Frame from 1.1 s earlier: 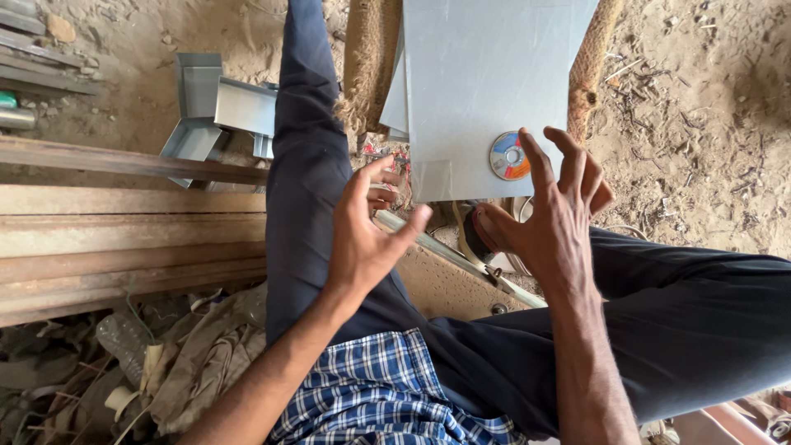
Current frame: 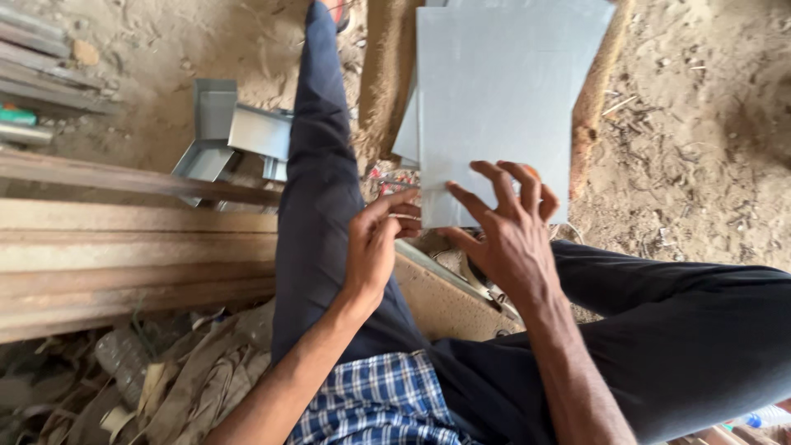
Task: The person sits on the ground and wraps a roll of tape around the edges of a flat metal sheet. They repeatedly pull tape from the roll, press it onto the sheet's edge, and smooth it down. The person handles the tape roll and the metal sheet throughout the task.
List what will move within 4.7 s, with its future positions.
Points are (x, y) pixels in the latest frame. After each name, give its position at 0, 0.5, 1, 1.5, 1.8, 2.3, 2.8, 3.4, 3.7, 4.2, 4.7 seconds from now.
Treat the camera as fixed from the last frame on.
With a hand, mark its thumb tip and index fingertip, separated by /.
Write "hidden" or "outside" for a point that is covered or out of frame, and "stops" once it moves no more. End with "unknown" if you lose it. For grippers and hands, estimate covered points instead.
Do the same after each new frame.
small round disc with orange and blue label: (526, 177) (526, 177) (526, 177) (526, 177) (526, 177) (526, 177) (523, 176) (477, 166) (466, 158) (457, 157) (479, 223)
left hand: (395, 214)/(418, 190) (400, 211)/(424, 195) (406, 208)/(426, 194) (407, 201)/(425, 192) (414, 204)/(429, 194) (443, 197)/(445, 200) (454, 200)/(450, 197) (449, 190)/(442, 196) (449, 192)/(438, 201) (445, 186)/(435, 195) (447, 193)/(440, 196)
right hand: (440, 235)/(452, 183) (449, 236)/(458, 189) (448, 237)/(459, 188) (439, 235)/(461, 187) (440, 233)/(463, 186) (440, 236)/(461, 189) (511, 193)/(554, 151) (479, 173)/(494, 152) (470, 152)/(486, 167) (461, 163)/(467, 180) (489, 221)/(485, 234)

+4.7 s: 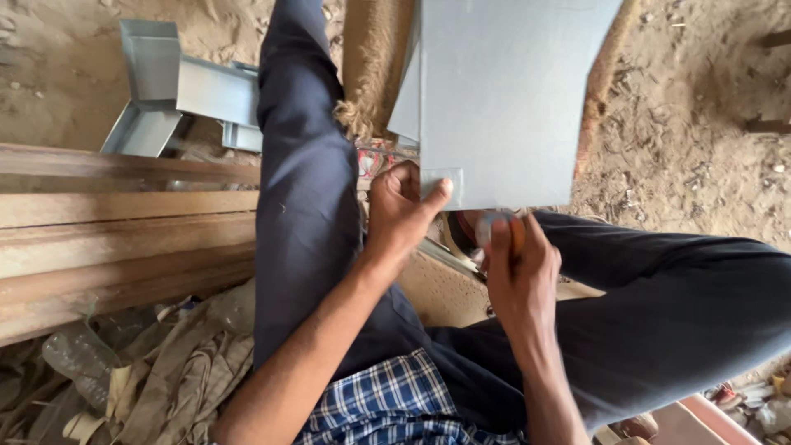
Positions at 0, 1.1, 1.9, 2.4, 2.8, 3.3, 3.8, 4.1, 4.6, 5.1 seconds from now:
small round disc with orange and blue label: (499, 234) (499, 244) (485, 188) (483, 188) (482, 185) (489, 220) (492, 226) (491, 199) (523, 213) (549, 256)
left hand: (450, 188)/(443, 191) (452, 187)/(441, 193) (451, 188)/(439, 196) (452, 187)/(446, 190) (452, 189)/(448, 188) (455, 188)/(451, 187) (454, 189)/(448, 190) (454, 184)/(442, 192) (443, 175)/(435, 177) (447, 139)/(434, 130)
right hand: (500, 223)/(492, 234) (496, 233)/(491, 236) (479, 173)/(477, 198) (482, 175)/(480, 199) (478, 170)/(482, 190) (485, 197)/(482, 212) (484, 197)/(484, 214) (487, 180)/(489, 203) (526, 200)/(512, 214) (559, 238)/(533, 249)

